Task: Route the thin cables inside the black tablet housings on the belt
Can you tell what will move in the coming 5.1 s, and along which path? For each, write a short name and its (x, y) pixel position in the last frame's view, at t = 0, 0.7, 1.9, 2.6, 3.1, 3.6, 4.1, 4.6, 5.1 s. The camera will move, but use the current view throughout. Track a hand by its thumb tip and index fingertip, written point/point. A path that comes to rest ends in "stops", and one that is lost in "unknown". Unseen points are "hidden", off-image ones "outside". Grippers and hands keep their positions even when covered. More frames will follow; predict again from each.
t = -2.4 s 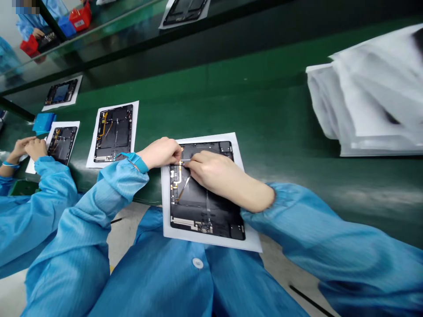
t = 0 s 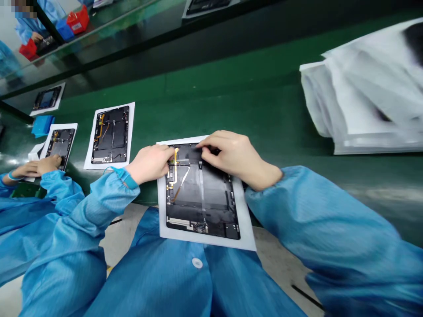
left hand: (166, 163)/(172, 161) (167, 172)/(163, 176) (164, 190)/(160, 193) (164, 181)/(162, 182) (168, 178)/(159, 179) (167, 170)/(161, 171) (167, 167)/(163, 169) (169, 163)/(167, 163) (172, 160)/(169, 161)
right hand: (204, 147)/(196, 149) (172, 182)/(174, 186) (170, 172)/(166, 175) (167, 169)/(163, 172) (172, 162)/(165, 163) (172, 162)/(166, 164) (178, 161)/(172, 165) (185, 164)/(183, 168) (188, 161)/(191, 169)

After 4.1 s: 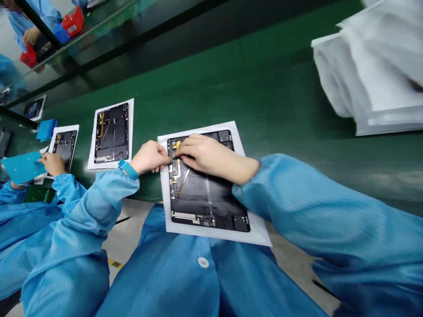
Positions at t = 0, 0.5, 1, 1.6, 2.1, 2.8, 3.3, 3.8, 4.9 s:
black tablet housing on white sheet: (207, 182) (207, 182) (207, 182) (207, 182) (207, 182) (205, 182) (123, 128) (110, 133) (107, 133)
black tablet housing on white sheet: hidden hidden hidden outside outside outside outside outside (247, 24)
left hand: (170, 162)/(165, 165) (171, 158)/(170, 158) (174, 155)/(172, 156) (175, 156)/(173, 157) (161, 153)/(161, 154) (174, 208)/(167, 221) (87, 141)/(86, 155) (93, 148)/(86, 147) (192, 133)/(191, 139)
right hand: (180, 156)/(175, 160) (188, 158)/(187, 163) (191, 155)/(195, 162) (193, 154)/(196, 162) (214, 142)/(210, 148) (237, 126)/(226, 128) (226, 130)/(216, 134) (224, 129)/(214, 135) (290, 21)/(318, 0)

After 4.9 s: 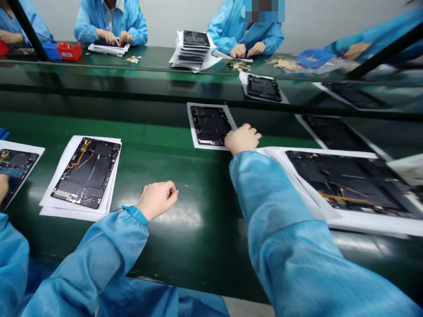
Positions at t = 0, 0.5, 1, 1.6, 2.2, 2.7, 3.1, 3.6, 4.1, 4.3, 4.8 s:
black tablet housing on white sheet: (211, 125) (203, 121) (186, 191) (193, 239) (188, 238) stops
left hand: (176, 192)/(173, 197) (174, 192)/(172, 197) (162, 190)/(156, 192) (153, 223)/(141, 221) (132, 215)/(132, 207) (134, 215)/(137, 210) (134, 215)/(137, 208) (135, 214)/(137, 208) (136, 213)/(138, 208) (136, 213)/(139, 210) (140, 210)/(143, 208)
right hand: (232, 135)/(243, 130) (213, 125)/(216, 127) (206, 199)/(208, 213) (198, 190)/(205, 196) (185, 187)/(184, 184) (149, 189)/(147, 187) (154, 190)/(150, 189) (148, 187)/(148, 183) (148, 189)/(149, 184) (151, 188)/(148, 187) (151, 189)/(148, 189)

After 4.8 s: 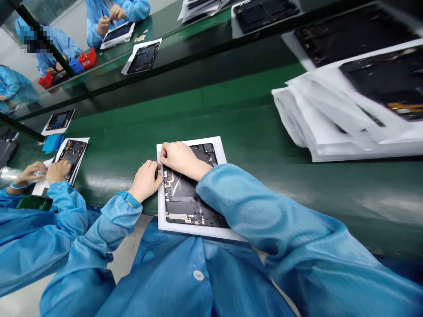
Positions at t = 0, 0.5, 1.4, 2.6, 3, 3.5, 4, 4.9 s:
left hand: (158, 174)/(160, 172) (164, 169)/(161, 166) (164, 171)/(161, 165) (170, 164)/(172, 168) (175, 163)/(176, 166) (175, 158)/(177, 158) (167, 180)/(170, 178) (168, 190)/(163, 192)
right hand: (165, 155)/(163, 156) (171, 164)/(165, 163) (169, 160)/(164, 160) (187, 168)/(186, 170) (190, 168)/(187, 170) (193, 157)/(186, 159) (170, 185)/(171, 186) (169, 183)/(167, 186)

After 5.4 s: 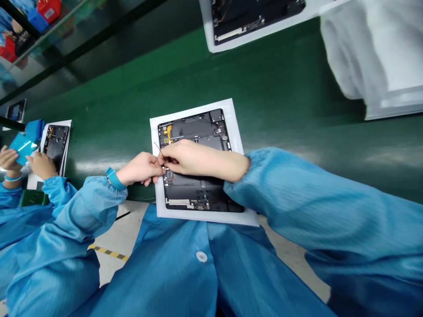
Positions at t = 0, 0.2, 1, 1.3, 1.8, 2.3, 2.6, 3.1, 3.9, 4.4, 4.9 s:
black tablet housing on white sheet: (198, 163) (198, 163) (198, 163) (198, 163) (198, 163) (198, 163) (198, 163) (198, 163) (198, 163) (198, 161) (132, 148)
left hand: (162, 174)/(158, 177) (162, 174)/(158, 177) (163, 165)/(157, 168) (162, 164)/(156, 167) (159, 155)/(154, 160) (160, 150)/(153, 154) (162, 149)/(155, 153) (158, 144)/(161, 146) (162, 143)/(160, 142) (174, 211)/(172, 227) (101, 174)/(103, 188)
right hand: (165, 163)/(161, 168) (165, 162)/(163, 165) (166, 154)/(161, 157) (166, 148)/(160, 151) (164, 141)/(156, 144) (165, 141)/(158, 143) (171, 144)/(166, 147) (177, 142)/(171, 144) (184, 140)/(181, 143) (223, 105)/(215, 104) (220, 112)/(211, 112)

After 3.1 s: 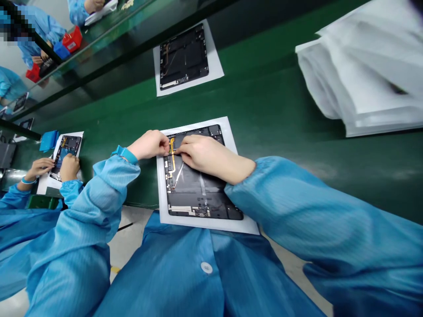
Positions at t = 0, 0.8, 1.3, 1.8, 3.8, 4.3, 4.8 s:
black tablet housing on white sheet: (200, 174) (200, 174) (200, 171) (139, 157) (110, 148) stops
black tablet housing on white sheet: (183, 58) (183, 58) (183, 58) (183, 58) (188, 122) (199, 175) (202, 177)
left hand: (163, 154)/(166, 156) (167, 153)/(165, 152) (177, 218)/(175, 236) (110, 179)/(110, 193) (151, 164)/(159, 170) (173, 191)/(166, 200) (177, 168)/(174, 169)
right hand: (181, 153)/(176, 155) (187, 151)/(185, 154) (223, 121)/(215, 120) (220, 128)/(212, 127) (217, 132)/(215, 144) (208, 135)/(221, 150) (195, 134)/(198, 143)

